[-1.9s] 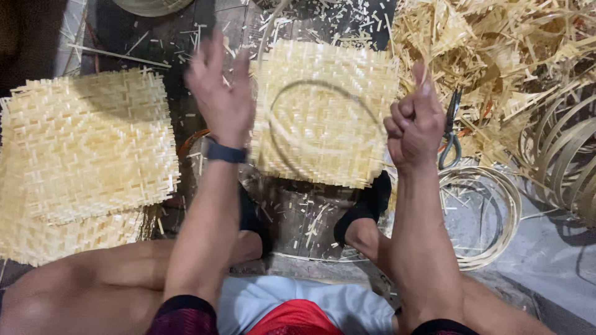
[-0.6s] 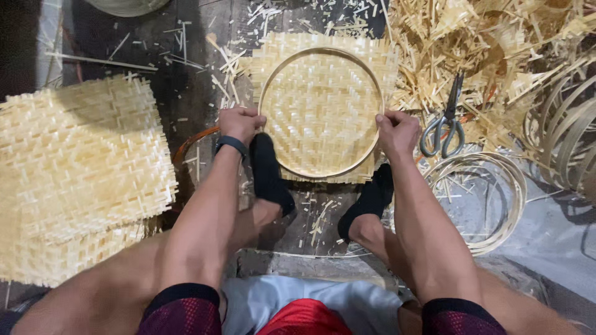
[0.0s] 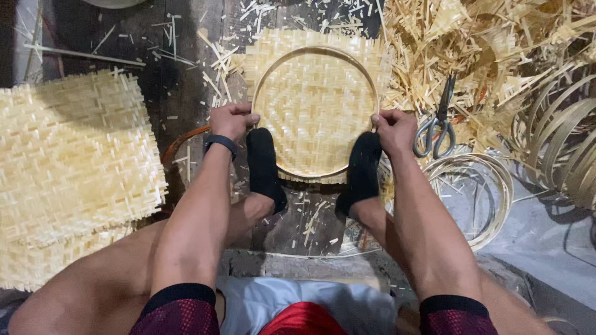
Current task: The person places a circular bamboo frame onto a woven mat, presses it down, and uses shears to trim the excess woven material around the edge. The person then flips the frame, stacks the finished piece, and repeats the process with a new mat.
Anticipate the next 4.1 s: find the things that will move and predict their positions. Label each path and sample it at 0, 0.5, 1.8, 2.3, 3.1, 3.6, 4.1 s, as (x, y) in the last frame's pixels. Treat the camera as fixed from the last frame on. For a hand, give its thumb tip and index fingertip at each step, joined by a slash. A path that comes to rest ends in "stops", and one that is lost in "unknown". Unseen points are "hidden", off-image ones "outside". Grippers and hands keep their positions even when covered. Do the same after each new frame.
woven bamboo mat: (315, 109) (319, 109) (312, 116) (310, 115) (306, 117) (318, 106) (306, 108)
left hand: (256, 119)/(251, 108) (323, 56)/(318, 43) (323, 40)/(305, 53) (319, 42)/(306, 49) (245, 76)/(254, 101) (252, 86)/(248, 88) (240, 100)/(237, 109)
right hand: (375, 117)/(378, 117) (283, 174)/(288, 136) (370, 69)/(363, 92) (368, 56)/(367, 61) (258, 54)/(294, 66) (380, 93)/(391, 78) (394, 151)/(400, 144)

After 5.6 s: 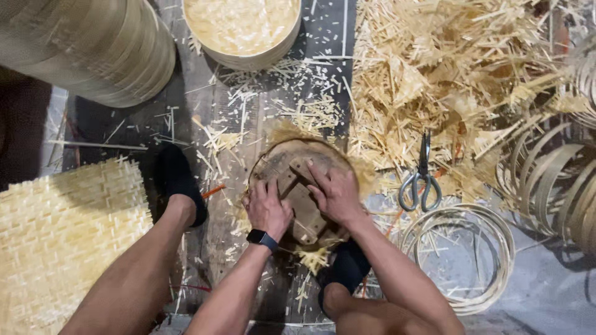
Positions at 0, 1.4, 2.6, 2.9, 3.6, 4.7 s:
thin bamboo hoop: (303, 193) (304, 180) (306, 185) (298, 186) (300, 187) (294, 190)
woven bamboo mat: (303, 193) (305, 180) (307, 186) (299, 186) (301, 186) (295, 189)
round wooden mold: (302, 194) (305, 181) (307, 184) (299, 186) (301, 186) (295, 190)
metal shears: (422, 175) (371, 186) (363, 164) (374, 180) (357, 161) (360, 167)
left hand: (285, 202)/(272, 177) (337, 194)/(319, 159) (314, 213)/(332, 181) (335, 192)/(301, 170) (327, 217)/(312, 177) (301, 221)/(305, 187)
right hand: (310, 189)/(308, 164) (371, 199)/(384, 199) (370, 174)/(379, 169) (374, 187)/(389, 178) (365, 169)/(372, 164) (368, 172)/(375, 169)

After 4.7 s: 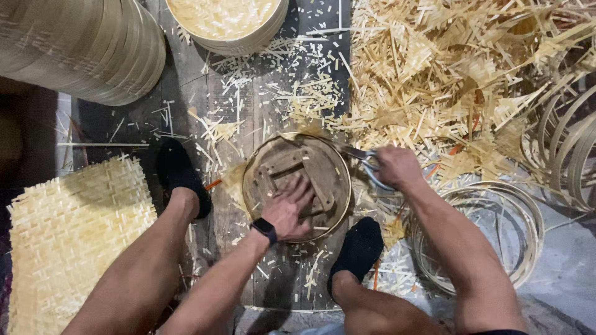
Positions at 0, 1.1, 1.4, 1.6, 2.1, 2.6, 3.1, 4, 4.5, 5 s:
thin bamboo hoop: (297, 187) (294, 189) (295, 189) (293, 189) (296, 195) (299, 189) (301, 191) (304, 192) (307, 194) (309, 195)
woven bamboo mat: (297, 186) (294, 188) (295, 188) (293, 188) (296, 194) (299, 189) (301, 191) (304, 192) (307, 194) (309, 195)
round wooden mold: (297, 187) (294, 189) (295, 189) (293, 189) (296, 194) (299, 189) (301, 191) (304, 192) (308, 195) (310, 196)
metal shears: (365, 159) (363, 165) (351, 162) (363, 167) (361, 167) (363, 162) (354, 163) (410, 140) (415, 185) (401, 152)
left hand: (305, 218)/(307, 183) (320, 220)/(316, 173) (314, 223)/(318, 177) (303, 226)/(319, 187) (334, 208)/(300, 179) (332, 222)/(313, 182) (318, 233)/(317, 190) (312, 231)/(316, 199) (321, 149)/(319, 135) (330, 147)/(328, 142)
right hand: (374, 165)/(382, 160) (372, 173)/(383, 166) (356, 166)/(376, 161) (366, 175)/(386, 167) (366, 177)/(381, 169) (366, 169)/(382, 167) (367, 170)/(383, 169) (401, 152)/(414, 153) (414, 181)/(420, 183) (383, 172)/(392, 166)

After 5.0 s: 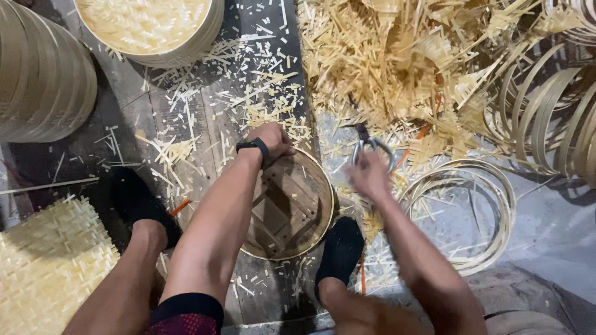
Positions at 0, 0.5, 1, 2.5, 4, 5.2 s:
thin bamboo hoop: (278, 204) (278, 203) (272, 211) (252, 213) (249, 195) outside
woven bamboo mat: (278, 204) (278, 203) (272, 211) (253, 212) (250, 195) outside
round wooden mold: (279, 205) (280, 203) (275, 208) (263, 192) hidden (262, 187)
left hand: (292, 150)/(289, 145) (286, 150)/(279, 148) (231, 176)/(224, 180) (237, 229)/(231, 230) (321, 208)/(314, 185) (164, 57)/(170, 53)
right hand: (350, 167)/(358, 159) (327, 182)/(332, 180) (327, 206)/(328, 203) (264, 221)/(276, 180) (320, 228)/(326, 232) (320, 233)/(320, 233)

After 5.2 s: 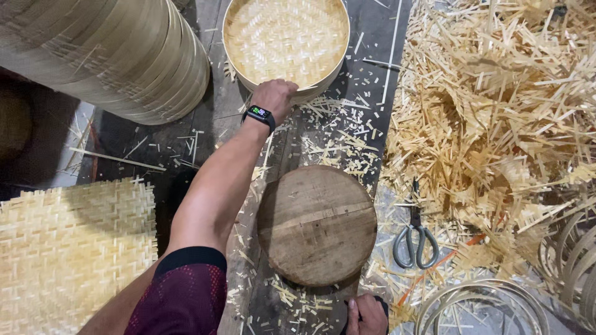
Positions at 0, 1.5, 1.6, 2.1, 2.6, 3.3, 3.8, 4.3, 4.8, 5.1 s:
thin bamboo hoop: (286, 35) (303, 75) stops
woven bamboo mat: (286, 37) (303, 75) stops
woven bamboo mat: (74, 261) (123, 303) (255, 265) (331, 225) (326, 227) (330, 225) (328, 220) (337, 251) stops
left hand: (285, 96)/(290, 95) outside (231, 324)/(241, 298) (274, 223)/(260, 215) (269, 224)/(260, 219) (273, 224)/(263, 214) (272, 219)/(252, 203) (262, 225)/(236, 206) (259, 234)/(237, 214) (260, 232)/(242, 212)
right hand: (353, 301)/(352, 301) (366, 273)/(360, 271) (380, 266)/(368, 262) (384, 251)/(386, 247) (320, 263)/(327, 234) (323, 260)/(331, 233) (438, 333)/(466, 333) outside outside outside

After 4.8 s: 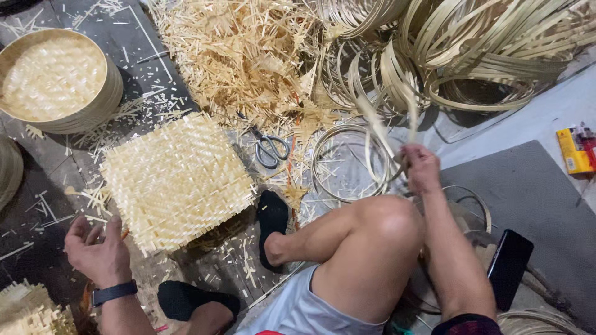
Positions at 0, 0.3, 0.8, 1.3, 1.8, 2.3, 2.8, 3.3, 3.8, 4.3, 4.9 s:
thin bamboo hoop: (389, 135) (391, 132) (377, 73) (239, 146) (256, 181) (193, 142) (211, 167) (203, 178) (199, 194) (198, 191) (203, 190)
left hand: (116, 222)/(84, 222) (115, 219)/(87, 217) (130, 185)/(115, 177) (122, 164)/(153, 177) (163, 180)/(184, 187) (122, 198)/(139, 209) (114, 167)/(132, 176) (104, 181)/(116, 198) (149, 222)/(140, 215) (151, 221)/(144, 219) (157, 221)/(152, 221)
right hand: (403, 150)/(398, 151) (407, 146)/(405, 148) (448, 74)/(445, 94) (305, 78)/(293, 107) (285, 102)/(291, 126) (282, 103)/(264, 114) (260, 107)/(252, 101) (245, 116)/(250, 132) (242, 167)/(244, 161) (242, 167)/(244, 163) (247, 166)/(249, 163)

